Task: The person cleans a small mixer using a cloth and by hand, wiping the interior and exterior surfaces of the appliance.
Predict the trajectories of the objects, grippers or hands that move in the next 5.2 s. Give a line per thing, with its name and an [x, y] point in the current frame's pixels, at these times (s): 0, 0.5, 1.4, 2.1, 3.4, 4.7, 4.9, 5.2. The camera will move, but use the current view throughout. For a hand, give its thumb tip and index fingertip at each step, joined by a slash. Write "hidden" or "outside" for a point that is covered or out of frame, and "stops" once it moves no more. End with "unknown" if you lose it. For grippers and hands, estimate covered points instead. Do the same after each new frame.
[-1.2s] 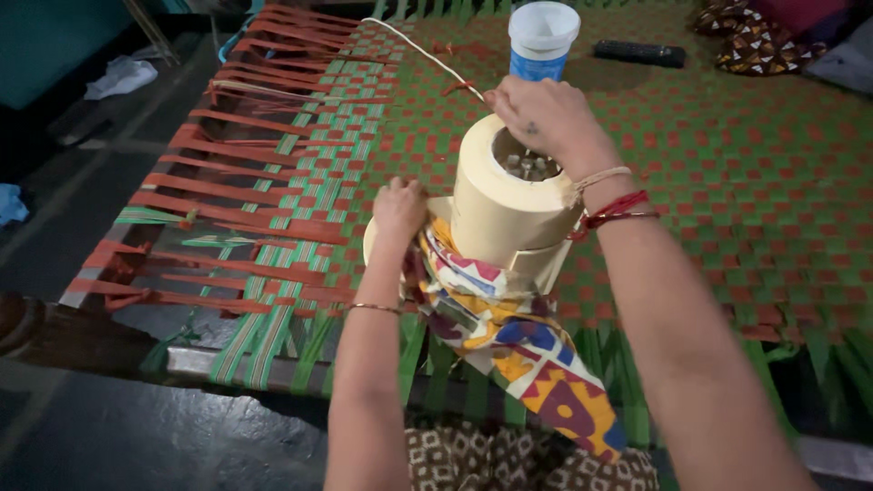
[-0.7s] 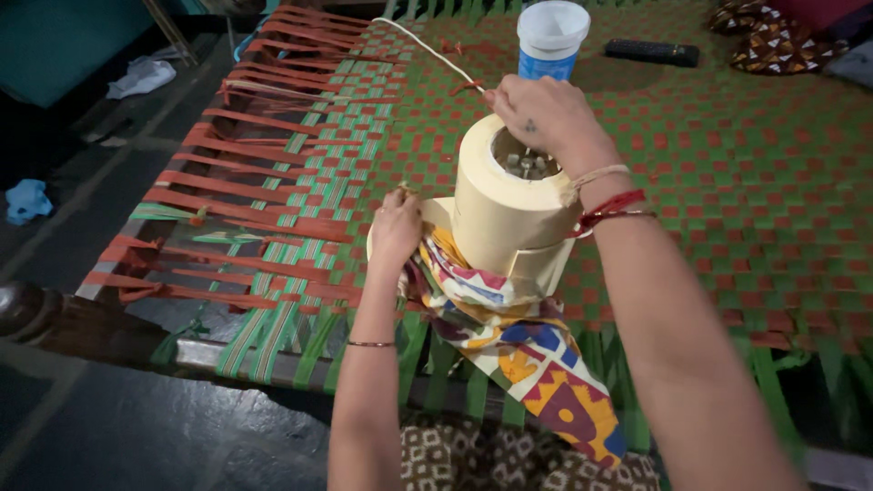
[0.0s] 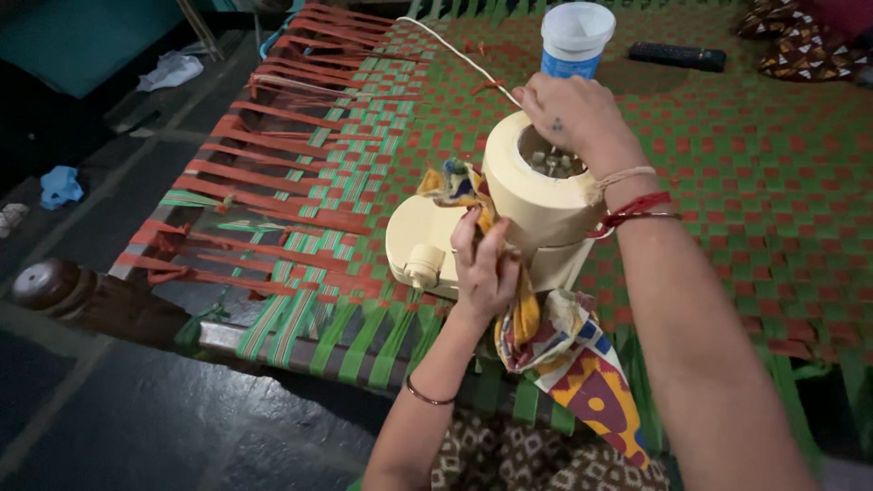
colorful patterned cloth: [539, 334] [538, 331] [536, 332] [536, 311] [520, 329] stops
left hand: [509, 252]/[502, 224] [499, 241]/[488, 218] [504, 247]/[493, 224] [476, 125]/[495, 112] [457, 194]/[456, 184] [517, 115]/[532, 144] [519, 148]/[525, 158] [501, 184]/[490, 183]
right hand: [523, 89]/[533, 99] [523, 90]/[537, 99] [522, 90]/[536, 98] [525, 92]/[534, 91] [526, 98]/[524, 91] [570, 49]/[554, 55] [567, 51]/[551, 62] [556, 54]/[546, 67]

